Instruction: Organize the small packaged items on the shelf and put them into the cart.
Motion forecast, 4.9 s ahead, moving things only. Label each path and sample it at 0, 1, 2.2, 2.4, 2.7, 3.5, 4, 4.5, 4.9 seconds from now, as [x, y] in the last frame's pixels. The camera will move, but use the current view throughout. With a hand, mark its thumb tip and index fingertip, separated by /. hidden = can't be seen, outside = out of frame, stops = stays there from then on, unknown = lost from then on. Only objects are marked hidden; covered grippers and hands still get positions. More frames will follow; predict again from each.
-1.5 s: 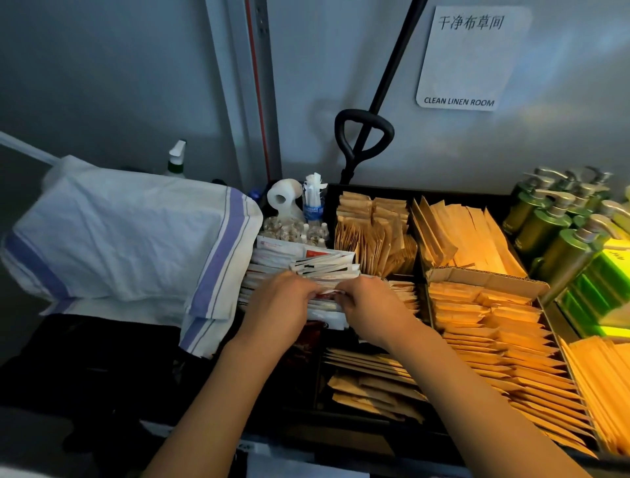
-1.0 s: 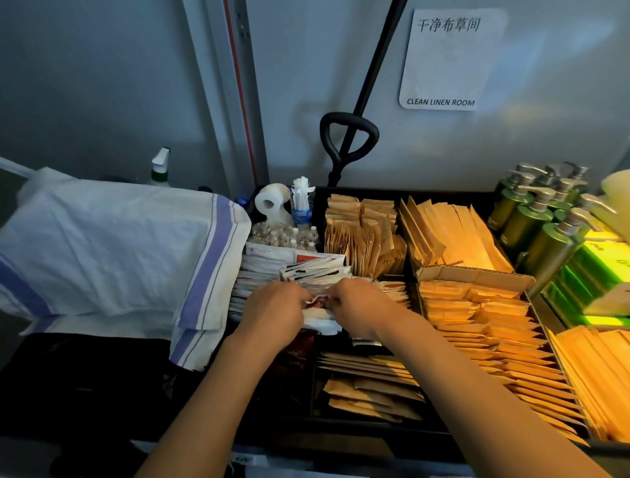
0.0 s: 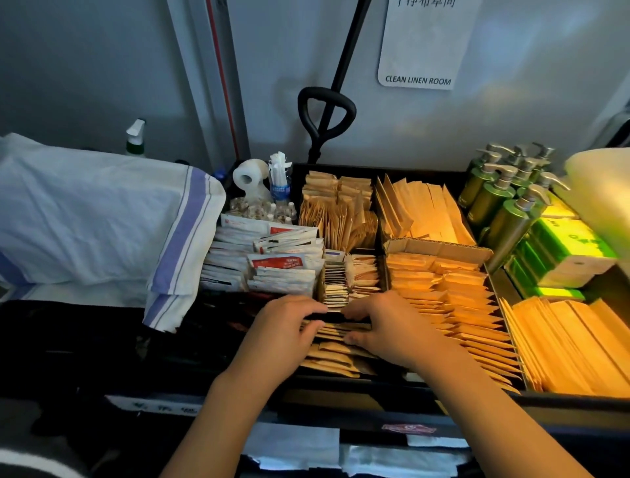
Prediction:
bunch of long kraft paper packets: [337, 330] [332, 309] [557, 325] [546, 331] [537, 332] [524, 344] hidden hidden hidden
left hand: [323, 318]/[331, 300] [325, 318]/[332, 286] [556, 304]/[576, 301] [546, 312]/[564, 313] [540, 318]/[556, 317] [537, 321]/[546, 324] [552, 329]/[560, 330] [549, 328]/[563, 325] [538, 296]/[553, 288]
right hand: [343, 335]/[340, 308] [350, 309]/[343, 306] [568, 333]/[568, 332] [550, 334]/[555, 332] [548, 332]/[548, 318] [541, 334]/[532, 335] [546, 347]/[547, 345] [549, 342]/[546, 353] [590, 338]/[580, 324]

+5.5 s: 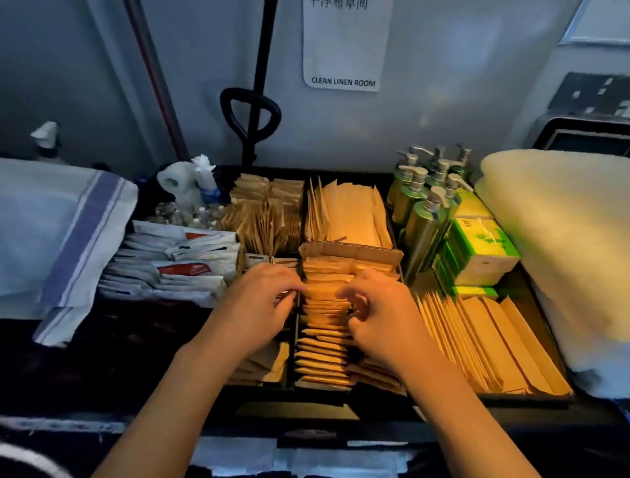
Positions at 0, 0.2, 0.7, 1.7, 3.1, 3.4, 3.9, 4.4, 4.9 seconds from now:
small kraft paper packet: hidden [255, 351] [224, 347] [324, 288] hidden hidden hidden hidden hidden
small kraft paper packet: [221, 350] [221, 350] [221, 350] [221, 350] [221, 350] [233, 348] [255, 345] [258, 336] [317, 306]
left hand: [292, 295]/[307, 284] [245, 317]/[259, 303] [204, 338]/[221, 326] [298, 288]/[306, 278] [336, 300]/[344, 292] [280, 306]/[287, 299] [203, 346]/[213, 337] [202, 354]/[208, 333] [281, 316]/[288, 298]
right hand: [343, 321]/[331, 296] [293, 329]/[270, 306] [229, 364]/[240, 341] [347, 291]/[337, 276] [385, 311]/[373, 298] [336, 316]/[324, 296] [221, 351]/[233, 353] [224, 339]/[225, 338] [303, 316]/[295, 297]

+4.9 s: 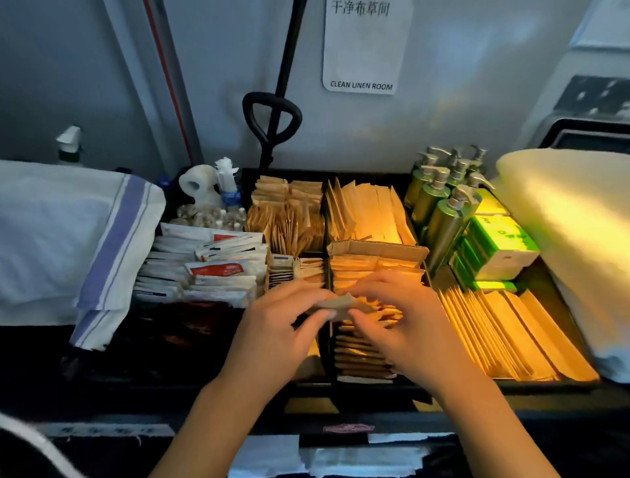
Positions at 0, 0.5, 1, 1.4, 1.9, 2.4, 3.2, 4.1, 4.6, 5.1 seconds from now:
small kraft paper packet: [338, 305] [444, 318] [428, 326] hidden hidden hidden hidden hidden hidden hidden
small kraft paper packet: hidden [296, 353] [296, 353] [296, 353] [289, 356] [283, 359] [272, 340] [440, 351] [424, 351] [419, 339]
left hand: [328, 311]/[336, 294] [423, 322]/[434, 308] [411, 329]/[421, 322] [403, 323]/[407, 318] [345, 321]/[350, 314] [257, 348]/[260, 341] [266, 349]/[267, 325] [424, 355]/[431, 347] [411, 353]/[416, 346] [408, 340]/[411, 331]
right hand: [352, 311]/[342, 292] [453, 326]/[444, 312] [433, 336]/[428, 326] [426, 331]/[418, 319] [384, 330]/[376, 319] [297, 354]/[284, 337] [280, 346]/[272, 336] [455, 360]/[447, 348] [437, 361]/[431, 353] [427, 349]/[421, 339]

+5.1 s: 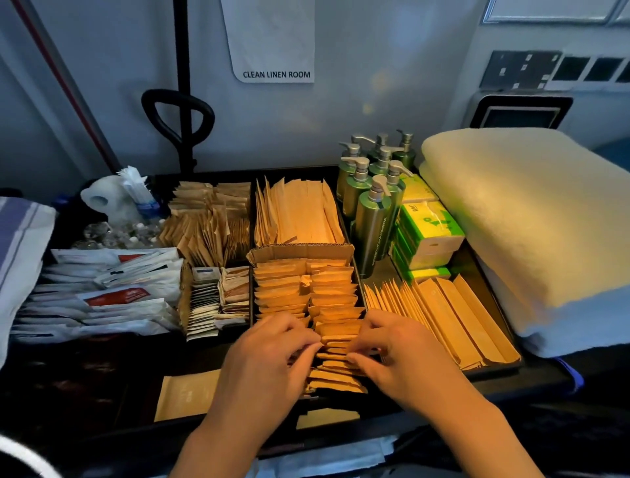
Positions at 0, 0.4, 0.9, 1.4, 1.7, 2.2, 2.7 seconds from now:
small kraft paper packet: [188, 394] [188, 394] [179, 394] [162, 390] [208, 340] [328, 304] [341, 314]
left hand: [320, 352]/[325, 341] [206, 356]/[210, 344] [125, 390]/[130, 380] [133, 385]/[134, 348] [188, 348]/[192, 332] [310, 309]/[317, 298] [326, 318]/[332, 309]
right hand: [344, 357]/[341, 345] [237, 362]/[229, 341] [191, 392]/[175, 367] [161, 384]/[166, 368] [223, 345]/[212, 334] [349, 303]/[345, 294] [353, 319]/[349, 309]

